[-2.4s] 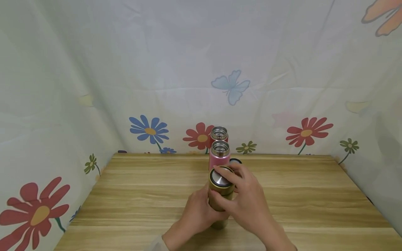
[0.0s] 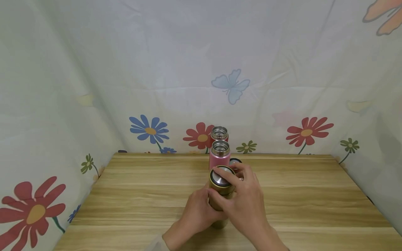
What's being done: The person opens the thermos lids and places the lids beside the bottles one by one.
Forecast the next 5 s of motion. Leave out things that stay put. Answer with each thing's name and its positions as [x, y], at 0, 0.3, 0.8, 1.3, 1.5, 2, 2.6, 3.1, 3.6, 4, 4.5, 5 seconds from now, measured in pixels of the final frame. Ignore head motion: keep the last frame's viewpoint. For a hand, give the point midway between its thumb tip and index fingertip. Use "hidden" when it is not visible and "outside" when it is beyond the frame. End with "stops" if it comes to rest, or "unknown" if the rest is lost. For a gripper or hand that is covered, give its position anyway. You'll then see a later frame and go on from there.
gold thermos lid: [222, 180] [222, 180] [222, 180] [222, 181] [222, 181] [222, 180] [222, 180] [222, 179] [223, 178] [226, 176] [234, 172] [240, 171]
right hand: [207, 180] [207, 180] [209, 180] [208, 179] [208, 179] [208, 178] [208, 179] [208, 178] [209, 177] [213, 174] [222, 169] [229, 165]

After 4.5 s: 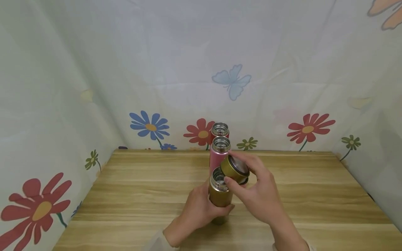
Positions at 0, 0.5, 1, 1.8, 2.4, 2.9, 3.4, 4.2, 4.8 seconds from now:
gold thermos lid: [235, 169] [241, 167] [243, 169] [246, 175] [247, 186] [249, 192] [247, 198] [246, 205] [245, 207]
left hand: [224, 191] [224, 190] [224, 190] [223, 189] [220, 195] [219, 195] [218, 196] stops
right hand: [223, 165] [230, 161] [234, 164] [239, 173] [241, 185] [240, 188] [238, 196] [236, 203] [237, 207]

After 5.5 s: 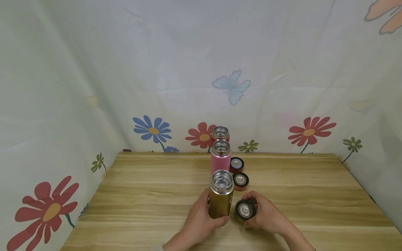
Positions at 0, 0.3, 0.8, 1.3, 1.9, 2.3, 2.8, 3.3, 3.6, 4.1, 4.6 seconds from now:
gold thermos bottle: [220, 199] [220, 199] [220, 198] [211, 194] [194, 188] [184, 183] [176, 177] [172, 174] [170, 171] [169, 164] [170, 159]
gold thermos lid: [246, 211] [246, 211] [245, 211] [240, 210] [227, 207] [218, 202] [207, 197] [199, 190] [196, 186] [194, 179] [195, 174]
left hand: [219, 200] [219, 200] [219, 200] [210, 197] [194, 190] [185, 185] [178, 180] [174, 176] [172, 173] [171, 166] [171, 161]
right hand: [238, 210] [238, 211] [237, 211] [232, 209] [219, 205] [211, 200] [201, 194] [195, 187] [192, 182] [189, 175] [190, 171]

